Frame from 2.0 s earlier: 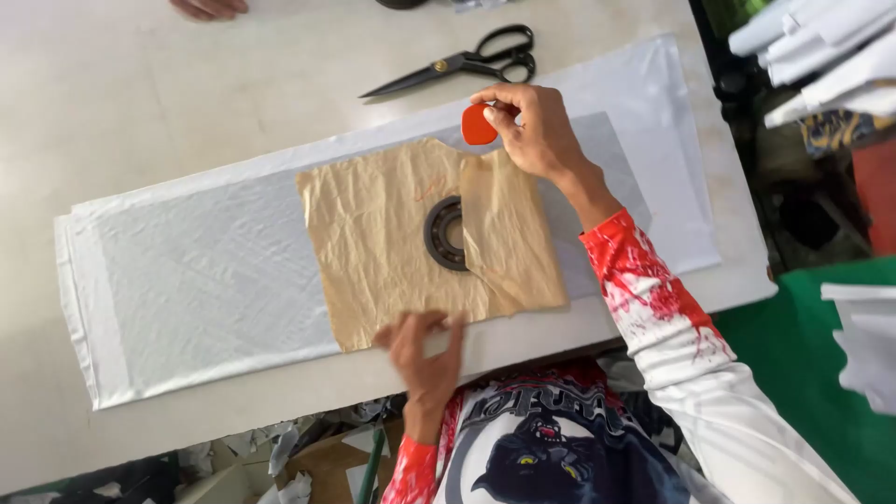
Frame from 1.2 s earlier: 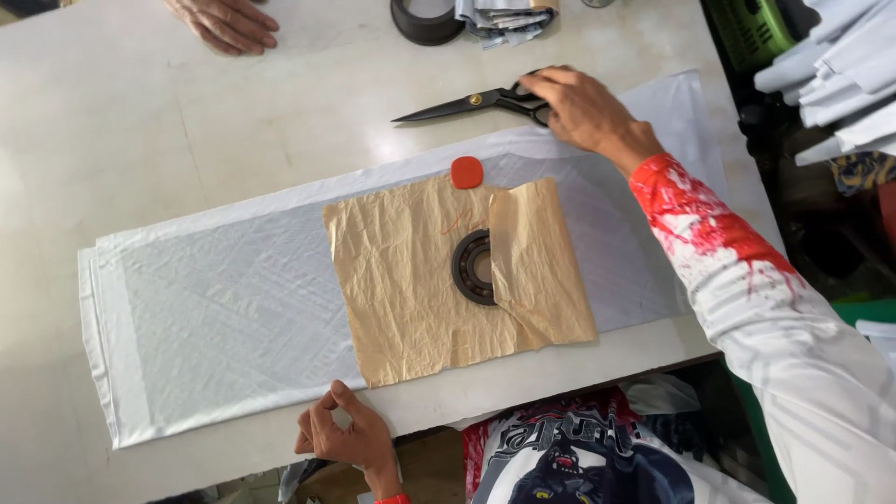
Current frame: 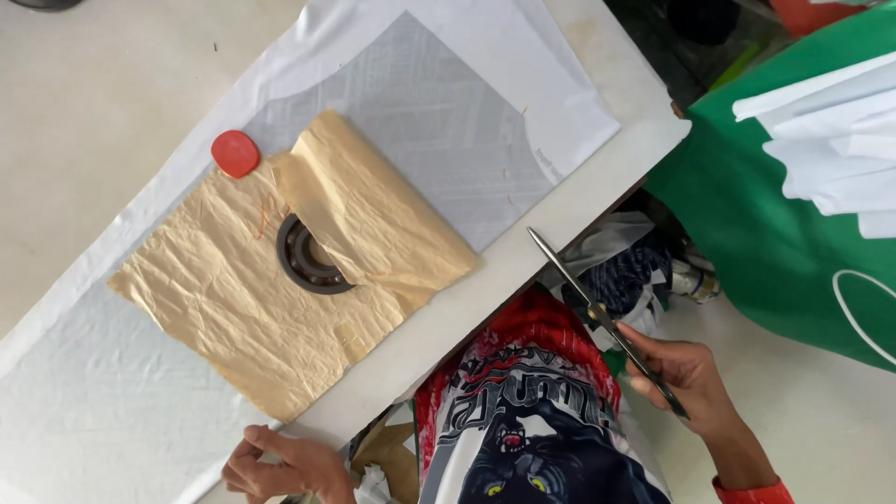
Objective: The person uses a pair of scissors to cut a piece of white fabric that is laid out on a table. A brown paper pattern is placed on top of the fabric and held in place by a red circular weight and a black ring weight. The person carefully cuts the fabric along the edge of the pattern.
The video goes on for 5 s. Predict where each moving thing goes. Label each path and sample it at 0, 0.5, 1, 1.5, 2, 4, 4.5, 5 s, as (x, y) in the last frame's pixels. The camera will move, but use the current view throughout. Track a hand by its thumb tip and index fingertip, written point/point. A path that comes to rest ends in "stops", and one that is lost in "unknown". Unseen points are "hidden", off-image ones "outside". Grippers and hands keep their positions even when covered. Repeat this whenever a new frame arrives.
black tailor's scissors: (602, 315) (585, 291) (579, 288) (579, 289) (573, 283) (538, 281) (522, 279) (510, 266)
right hand: (628, 384)/(618, 326) (614, 355)/(604, 306) (605, 357)/(601, 302) (602, 362)/(599, 303) (597, 355)/(593, 300) (531, 352)/(547, 302) (500, 349)/(524, 303) (483, 333)/(514, 288)

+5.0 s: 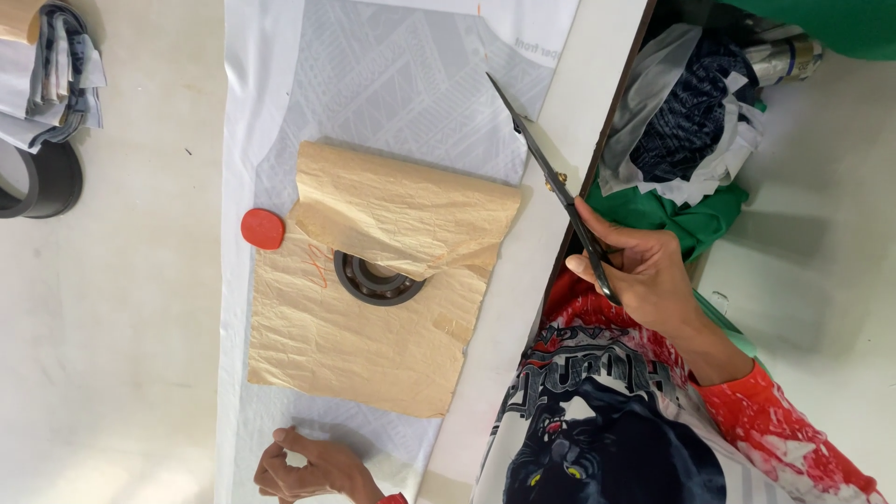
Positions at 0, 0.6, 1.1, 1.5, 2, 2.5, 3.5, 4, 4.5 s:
black tailor's scissors: (560, 189) (546, 187) (529, 181) (520, 181) (514, 166) (509, 150) (521, 136) (637, 132) (665, 52)
white fabric with grey print: (336, 420) (336, 420) (336, 420) (336, 420) (336, 420) (336, 420) (336, 420) (336, 420) (409, 40)
right hand: (571, 267)/(578, 206) (560, 264)/(563, 204) (535, 252)/(543, 193) (528, 249)/(536, 194) (513, 238)/(526, 181) (507, 221)/(519, 167) (524, 203)/(534, 148) (663, 202)/(661, 151) (720, 122)/(704, 57)

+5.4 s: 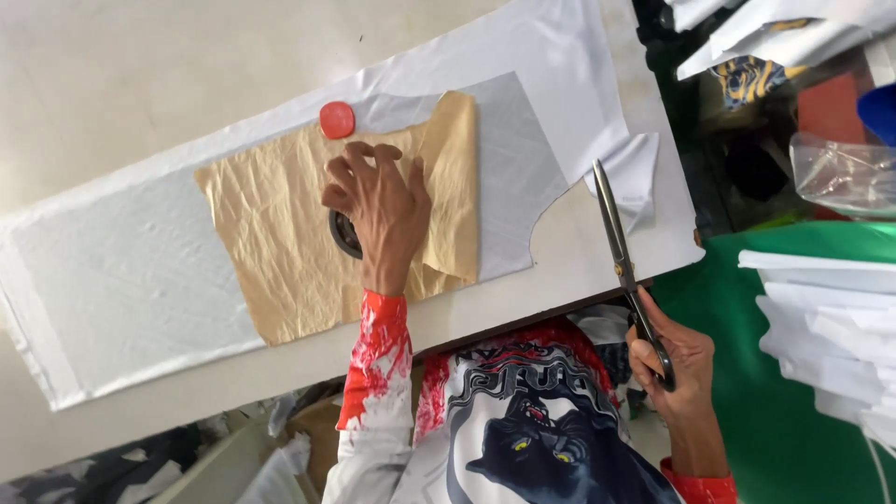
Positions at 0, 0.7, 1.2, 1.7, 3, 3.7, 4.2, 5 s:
black tailor's scissors: (626, 277) (641, 255) (632, 237) (640, 290) (621, 264) (613, 249) (607, 239) (595, 225)
brown paper pattern: (329, 224) (329, 224) (384, 211) (403, 215) stops
left hand: (417, 166)/(402, 169) (426, 151)/(404, 153) (531, 125)/(521, 105) (548, 174)/(522, 123) (561, 176)/(518, 108) stops
right hand: (632, 343)/(642, 291) (646, 329)/(659, 274) (646, 304)/(648, 253) (668, 350)/(656, 299) (646, 330)/(644, 280) (623, 315)/(630, 261) (613, 305)/(622, 248) (599, 293)/(610, 239)

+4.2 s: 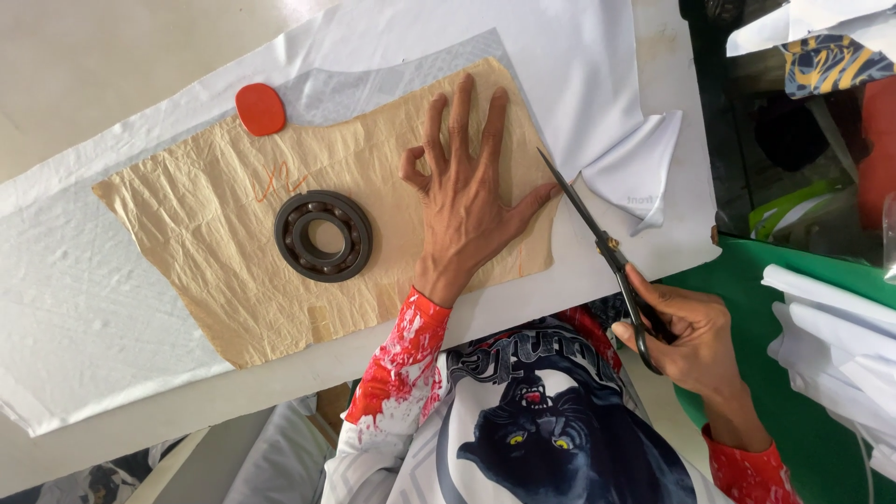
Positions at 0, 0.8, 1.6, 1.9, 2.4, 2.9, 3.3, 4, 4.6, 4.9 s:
black tailor's scissors: (610, 251) (597, 232) (584, 209) (583, 203) (578, 185) (572, 170) (572, 172) (564, 162) (648, 98) (659, 81)
left hand: (560, 184)/(501, 96) (562, 185)/(504, 95) (565, 186)/(505, 94) (565, 185)/(505, 93) (565, 184)/(504, 92) (565, 183)/(501, 91) (495, 131)/(495, 77) (483, 129)/(492, 67) (479, 132)/(492, 74) (427, 164)/(424, 130)
right hand: (614, 329)/(628, 264) (599, 313)/(614, 252) (583, 289)/(601, 223) (582, 283)/(597, 220) (580, 266)/(592, 202) (578, 253)/(589, 189) (578, 250)/(587, 190) (576, 242)/(586, 179) (723, 163)/(676, 97) (723, 155)/(693, 82)

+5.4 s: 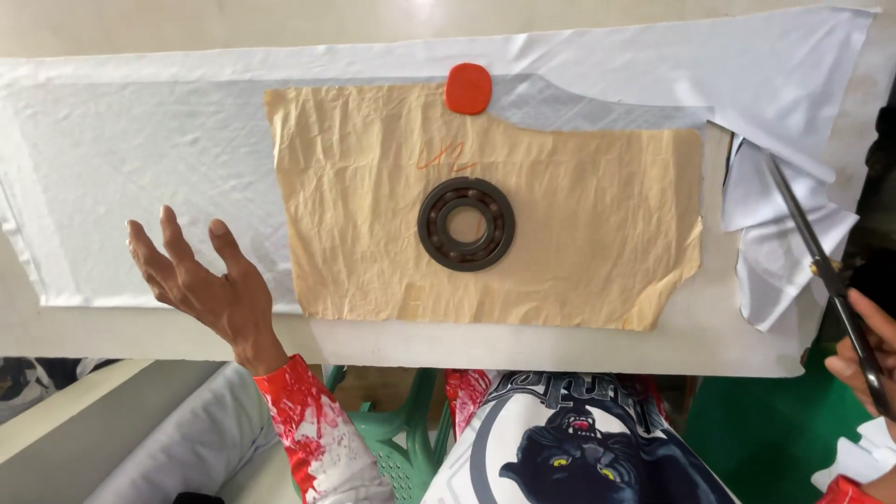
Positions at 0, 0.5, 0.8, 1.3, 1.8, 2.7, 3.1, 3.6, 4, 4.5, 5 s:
black tailor's scissors: (827, 273) (866, 272) (856, 270) (809, 308) (809, 308) (852, 322) (838, 234) (808, 175) (866, 174) (868, 170) (855, 155)
brown paper pattern: (490, 217) (490, 217) (490, 217) (490, 217) (501, 204) (475, 212) (460, 206) stops
black ring bearing weight: (466, 224) (466, 224) (466, 224) (466, 224) (477, 207) (456, 212) stops
left hand: (209, 221)/(167, 208) (68, 248)/(30, 249) (19, 198)/outside (7, 178)/outside outside/(1, 195) outside (140, 171)/(118, 170) (649, 196)/(655, 157) (647, 190)/(658, 146) (648, 192)/(675, 131) (651, 190)/(677, 129)
right hand: (830, 362)/(852, 289) (806, 292)/(878, 277) (782, 301)/(851, 291) (745, 324)/(804, 322) (744, 328)/(800, 322) (777, 344)/(843, 340) (824, 319)/(859, 263) (890, 243)/(845, 176) outside outside outside/(886, 141)

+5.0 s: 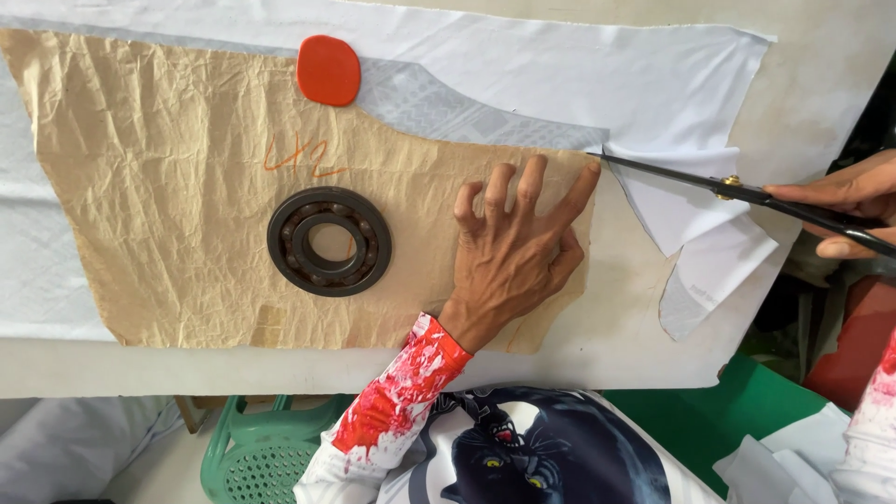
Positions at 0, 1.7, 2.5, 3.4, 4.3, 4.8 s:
black tailor's scissors: (739, 193) (702, 170) (674, 162) (646, 159) (628, 167) (619, 176)
left hand: (557, 225)/(589, 167) (560, 224)/(590, 176) (557, 226)/(588, 181) (558, 228)/(587, 181) (328, 52)/outside (351, 96)/(307, 40)
right hand: (815, 251)/(766, 184) (774, 228)/(728, 162) (749, 225)/(703, 162) (721, 221)/(673, 150) (691, 229)/(659, 165) (684, 241)/(655, 176)

